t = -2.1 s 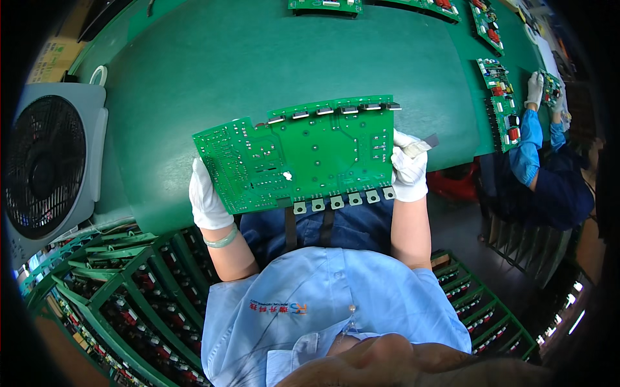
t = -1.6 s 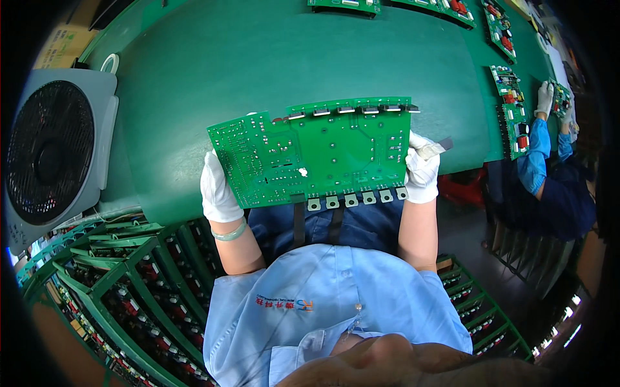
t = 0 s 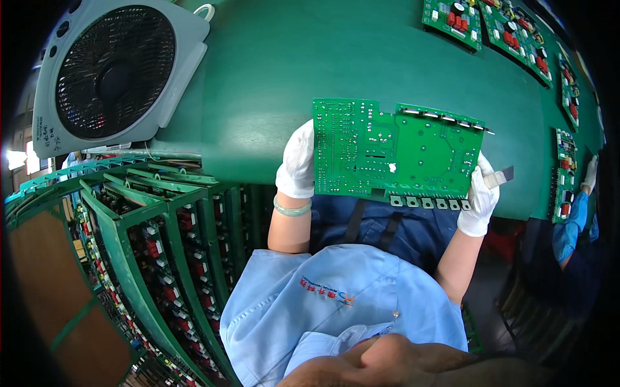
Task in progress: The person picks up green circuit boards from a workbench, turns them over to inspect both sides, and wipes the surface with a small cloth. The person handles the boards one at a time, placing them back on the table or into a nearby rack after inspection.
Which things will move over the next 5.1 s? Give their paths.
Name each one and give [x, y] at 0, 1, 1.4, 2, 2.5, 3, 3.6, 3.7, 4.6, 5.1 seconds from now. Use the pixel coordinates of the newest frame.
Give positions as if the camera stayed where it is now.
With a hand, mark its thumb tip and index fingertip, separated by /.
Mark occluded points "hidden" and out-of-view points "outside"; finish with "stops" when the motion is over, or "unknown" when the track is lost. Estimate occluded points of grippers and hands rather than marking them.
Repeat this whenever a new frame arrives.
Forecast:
green circuit board: [397, 153] [399, 154] [400, 153] [407, 142] [404, 143] [380, 122] [380, 112] [382, 112] [381, 107] [345, 97]
small metal blade with taped handle: [499, 177] [497, 175] [497, 175] hidden hidden [479, 172] [481, 169] [478, 169] [473, 165] [482, 165]
left hand: [314, 135]/[335, 121] [311, 132]/[341, 122] [311, 140]/[340, 118] [352, 143]/[366, 128] [313, 133]/[310, 120] [315, 130]/[299, 104] [402, 195]/[385, 127] [401, 196]/[388, 128] [396, 169]/[386, 121] [357, 166]/[349, 118]
right hand: [471, 169]/[470, 148] [473, 165]/[471, 147] [471, 168]/[471, 147] [471, 164]/[467, 160] [471, 149]/[477, 131] [467, 155]/[466, 139] [469, 153]/[470, 136] [467, 156]/[469, 138] [464, 157]/[466, 137] [472, 151]/[472, 136]

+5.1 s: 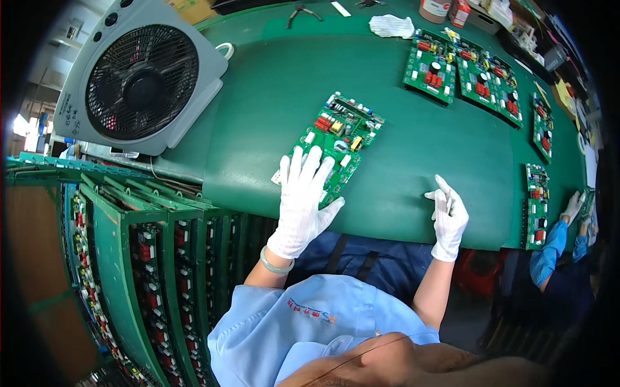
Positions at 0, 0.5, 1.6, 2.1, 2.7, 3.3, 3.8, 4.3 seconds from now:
green circuit board: [331, 145] [275, 118] [234, 115] [234, 113] [223, 111] stops
green circuit board: [537, 205] [537, 205] [467, 179] [312, 128] [276, 124] [263, 109] stops
green circuit board: [432, 66] [432, 66] [432, 66] [432, 66] [432, 66] [427, 68] [363, 173] [377, 186]
small metal blade with taped handle: [449, 203] [484, 217] [509, 168] [325, 102] [368, 90] [415, 126] [449, 158] [465, 194]
left hand: [337, 204]/[332, 162] [283, 155]/[269, 124] [254, 139]/[239, 119] [250, 135]/[239, 121] [272, 155]/[253, 130] [290, 153]/[283, 127] [305, 186]/[295, 182] [316, 175]/[314, 165]
right hand: [439, 192]/[440, 178] [477, 208]/[481, 191] [496, 164]/[488, 158] [309, 110]/[302, 110] [355, 102]/[347, 96] [421, 77]/[414, 68] [438, 151]/[438, 135] [445, 196]/[441, 187]

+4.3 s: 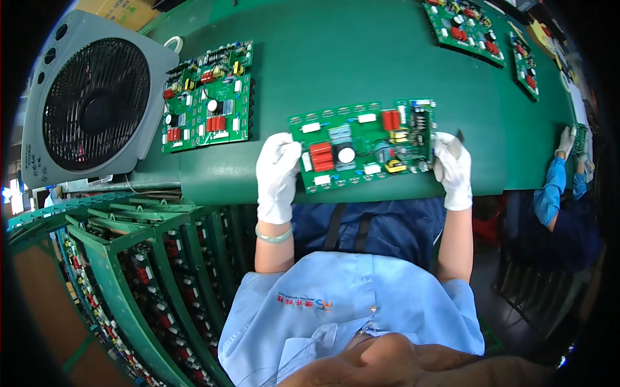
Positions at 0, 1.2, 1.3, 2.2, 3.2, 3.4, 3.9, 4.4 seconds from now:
small metal blade with taped handle: [458, 139] [461, 162] stops
left hand: [295, 146]/[291, 137] [297, 157]/[296, 145] [296, 157]/[296, 145] [283, 155]/[290, 132] [286, 146]/[297, 132] [278, 143]/[294, 126] [287, 147]/[298, 128] [297, 149]/[304, 132]
right hand: [437, 143]/[431, 135] [437, 155]/[436, 149] [436, 155]/[435, 149] [435, 165]/[435, 154] [438, 161]/[436, 150] [437, 161]/[435, 149] [440, 156]/[435, 147] [440, 152]/[435, 146]

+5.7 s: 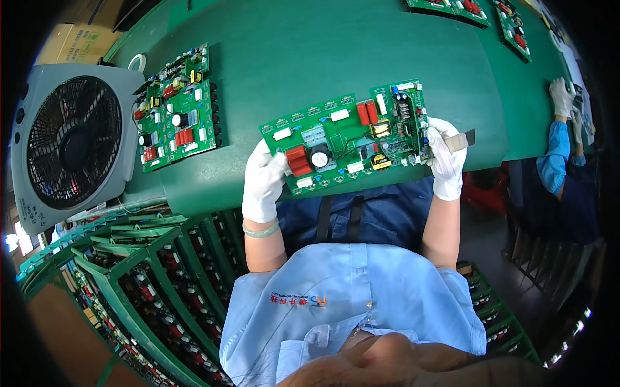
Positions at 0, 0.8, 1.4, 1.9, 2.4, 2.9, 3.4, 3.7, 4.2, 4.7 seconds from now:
green circuit board: [347, 138] [362, 124] [351, 117] [352, 118] [352, 117] [338, 144] [339, 143] [339, 143] [343, 149] [344, 150]
small metal blade with taped handle: [460, 141] [491, 121] [339, 177] [340, 174] [339, 197] [445, 129] [440, 134] [441, 133] [444, 145] [444, 149]
left hand: [281, 153]/[283, 125] [318, 133]/[311, 109] [321, 130]/[306, 108] [322, 131]/[306, 110] [322, 131]/[306, 108] [278, 147]/[275, 123] [285, 152]/[275, 123] stops
right hand: [428, 130]/[425, 118] [473, 126]/[468, 112] [349, 186]/[354, 178] [348, 186]/[352, 177] [353, 203]/[353, 189] [422, 131]/[418, 118] [416, 137]/[411, 127] [416, 137]/[411, 128] [418, 145]/[410, 136] [417, 152]/[411, 141]

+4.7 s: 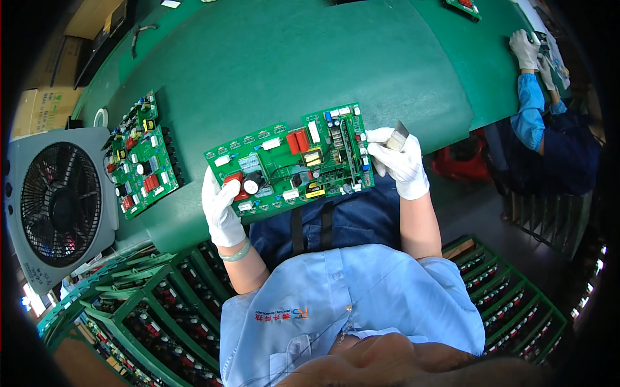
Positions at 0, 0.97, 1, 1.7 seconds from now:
small metal blade with taped handle: [398, 136] [395, 134] [395, 135] [381, 123]
left hand: [234, 182]/[229, 153] [228, 175]/[230, 152] [228, 175]/[230, 152] [226, 173]/[210, 160]
right hand: [370, 148]/[361, 138] [368, 146]/[358, 136] [367, 146]/[357, 137] [369, 135]/[362, 116]

